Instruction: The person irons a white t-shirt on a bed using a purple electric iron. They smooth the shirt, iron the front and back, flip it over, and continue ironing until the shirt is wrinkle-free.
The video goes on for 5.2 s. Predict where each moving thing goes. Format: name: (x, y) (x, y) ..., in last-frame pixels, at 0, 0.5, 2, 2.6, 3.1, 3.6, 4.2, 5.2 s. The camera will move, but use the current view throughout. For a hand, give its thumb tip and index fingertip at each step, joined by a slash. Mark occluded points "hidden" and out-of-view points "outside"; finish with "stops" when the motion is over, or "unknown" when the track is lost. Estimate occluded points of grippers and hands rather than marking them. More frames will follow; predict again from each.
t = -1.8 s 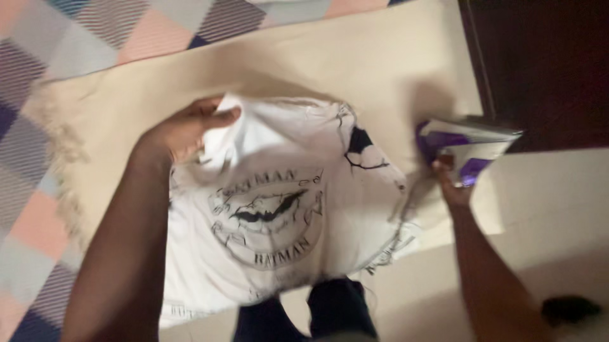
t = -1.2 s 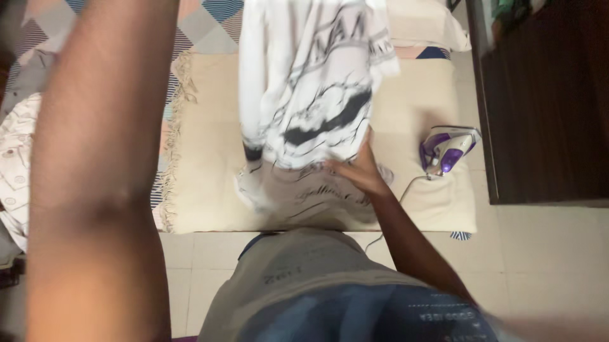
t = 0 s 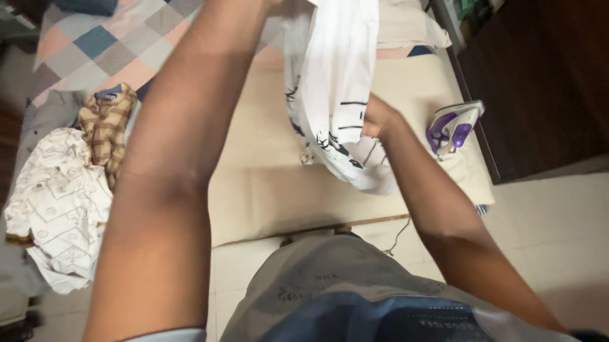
white Batman t-shirt: (333, 95) (314, 91) (415, 48) outside (298, 41) stops
right hand: (346, 78)/(324, 84) (368, 69)/(362, 75) outside outside (314, 140)/(309, 140) (306, 164)/(302, 166) (204, 225)/(200, 228) (103, 202)/(100, 201)

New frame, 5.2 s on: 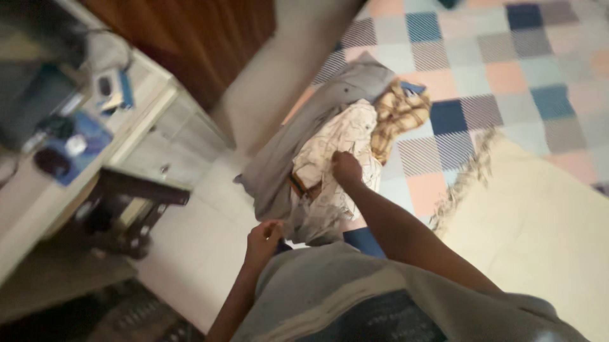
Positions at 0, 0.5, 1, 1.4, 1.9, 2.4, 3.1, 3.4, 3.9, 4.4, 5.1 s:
white New York 23 t-shirt: (304, 183) (294, 145) (296, 153) (321, 192) (394, 240) (409, 253) outside outside outside outside outside
white patterned button shirt: (338, 161) (356, 203) (416, 277) stops
left hand: (282, 229)/(285, 226) (277, 191)/(272, 182) (301, 205)/(302, 197) (316, 258)/(321, 249) (402, 212)/(424, 177) (426, 236)/(435, 224) (516, 298)/(527, 290) outside outside outside outside/(561, 336)
right hand: (336, 168)/(335, 165) (410, 205)/(419, 201) (324, 193)/(314, 192) (377, 169)/(370, 157) (493, 237)/(469, 215) (557, 338)/(557, 329) outside outside unknown

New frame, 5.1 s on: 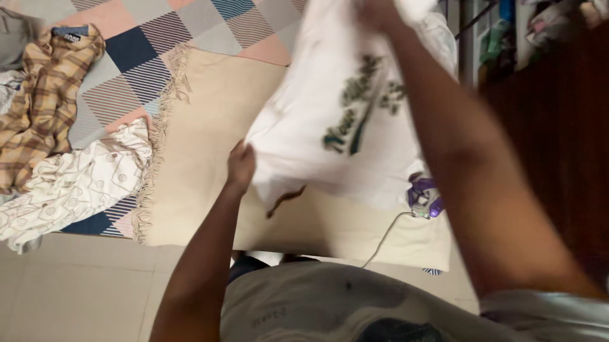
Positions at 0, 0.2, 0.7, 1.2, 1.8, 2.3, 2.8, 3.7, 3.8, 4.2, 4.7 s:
white New York 23 t-shirt: (347, 109) (320, 135) (315, 126) (332, 138) (336, 131) (355, 37) (344, 120) (339, 125) (342, 122) (341, 105) outside
left hand: (251, 144)/(253, 141) (236, 170)/(233, 174) (266, 195)/(261, 203) (300, 196)/(289, 194) (276, 167)/(275, 176) (247, 61)/(241, 57) (274, 175)/(259, 173) (290, 200)/(262, 179) (286, 200)/(260, 179) (285, 177)/(280, 168) outside

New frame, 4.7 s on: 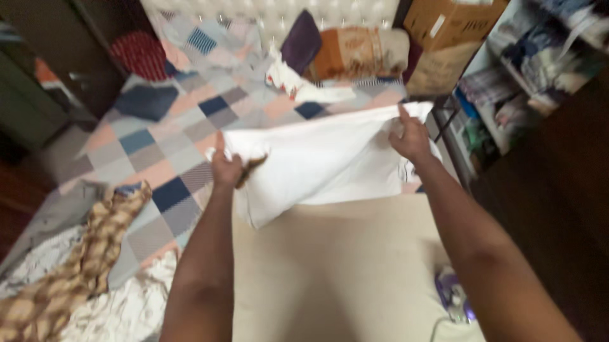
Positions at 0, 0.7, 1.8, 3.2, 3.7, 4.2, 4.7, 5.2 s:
white New York 23 t-shirt: (319, 163) (334, 214) (319, 259) (319, 232) (311, 223) (318, 219) (327, 256) (328, 306)
left hand: (236, 156)/(217, 131) (266, 269)/(257, 244) outside/(250, 321) (278, 215)/(267, 218) (269, 216)/(267, 204) (281, 204)/(269, 203) (300, 268)/(300, 261) outside
right hand: (392, 137)/(402, 109) (392, 265)/(396, 238) (393, 329)/(422, 315) (384, 221)/(396, 218) (395, 213)/(393, 217) (374, 234)/(385, 215) (344, 299)/(349, 286) outside

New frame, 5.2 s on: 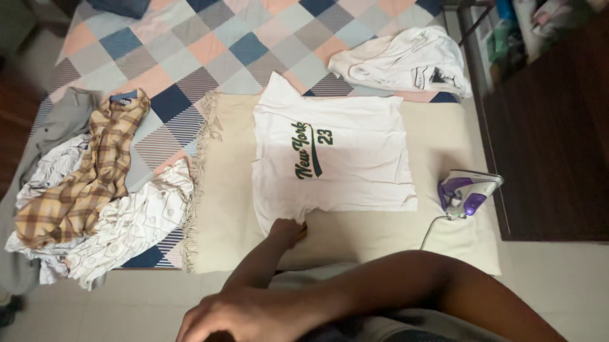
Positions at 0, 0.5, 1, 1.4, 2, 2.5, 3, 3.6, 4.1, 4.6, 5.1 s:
purple and white electric iron: (467, 193) (467, 193) (467, 193) (467, 193) (467, 193) (451, 215) (417, 214) (279, 206) (275, 213) (265, 195) (266, 198)
white New York 23 t-shirt: (328, 155) (321, 159) (321, 159) (321, 159) (321, 159) (321, 174) (306, 171) (296, 149) (293, 156) (289, 152) (285, 151)
left hand: (295, 241)/(293, 236) (273, 208)/(276, 206) (280, 202)/(284, 199) (269, 236)/(271, 235) (264, 236)/(262, 227) (258, 257)/(258, 254) (253, 272)/(253, 269) (241, 228)/(237, 225) (253, 194)/(251, 195) (243, 200)/(240, 203) (241, 212)/(240, 213)
right hand: outside (158, 303)/(164, 295) (310, 202)/(305, 196) (377, 228)/(375, 223) (416, 243)/(445, 239) (434, 229)/(445, 222) (420, 210)/(422, 213) (277, 197)/(282, 201) (272, 211)/(280, 209) (263, 192)/(275, 193) (264, 191)/(277, 186)

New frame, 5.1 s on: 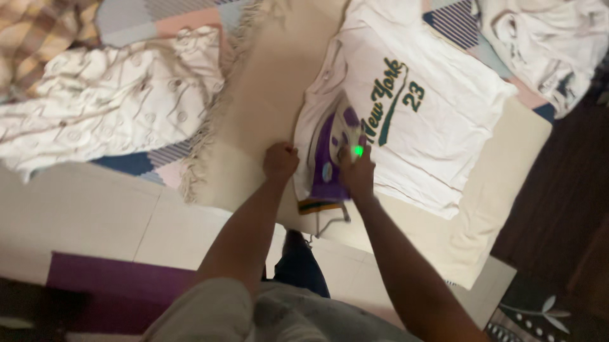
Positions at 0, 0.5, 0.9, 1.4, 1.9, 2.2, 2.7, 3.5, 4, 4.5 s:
purple and white electric iron: (336, 152) (335, 185) (306, 206) (264, 285) outside outside outside (309, 278) outside outside
white New York 23 t-shirt: (404, 109) (409, 113) (393, 118) (393, 104) (389, 100) (388, 102) (393, 111) (397, 109) stops
left hand: (295, 151)/(293, 149) (284, 184)/(282, 186) (289, 207)/(286, 204) (289, 204)/(280, 203) (281, 202)/(280, 200) (281, 208)/(279, 204) (283, 209)/(284, 206) (275, 233)/(277, 232) (282, 215)/(285, 214) (287, 193)/(288, 190)
right hand: (344, 149)/(360, 145) (322, 154)/(339, 143) (311, 150)/(327, 138) (334, 167)/(326, 148) (324, 188)/(310, 174) (325, 195)/(311, 181) (326, 201)/(316, 186) (321, 171)/(334, 149) (388, 203)/(403, 191) (394, 196)/(405, 190)

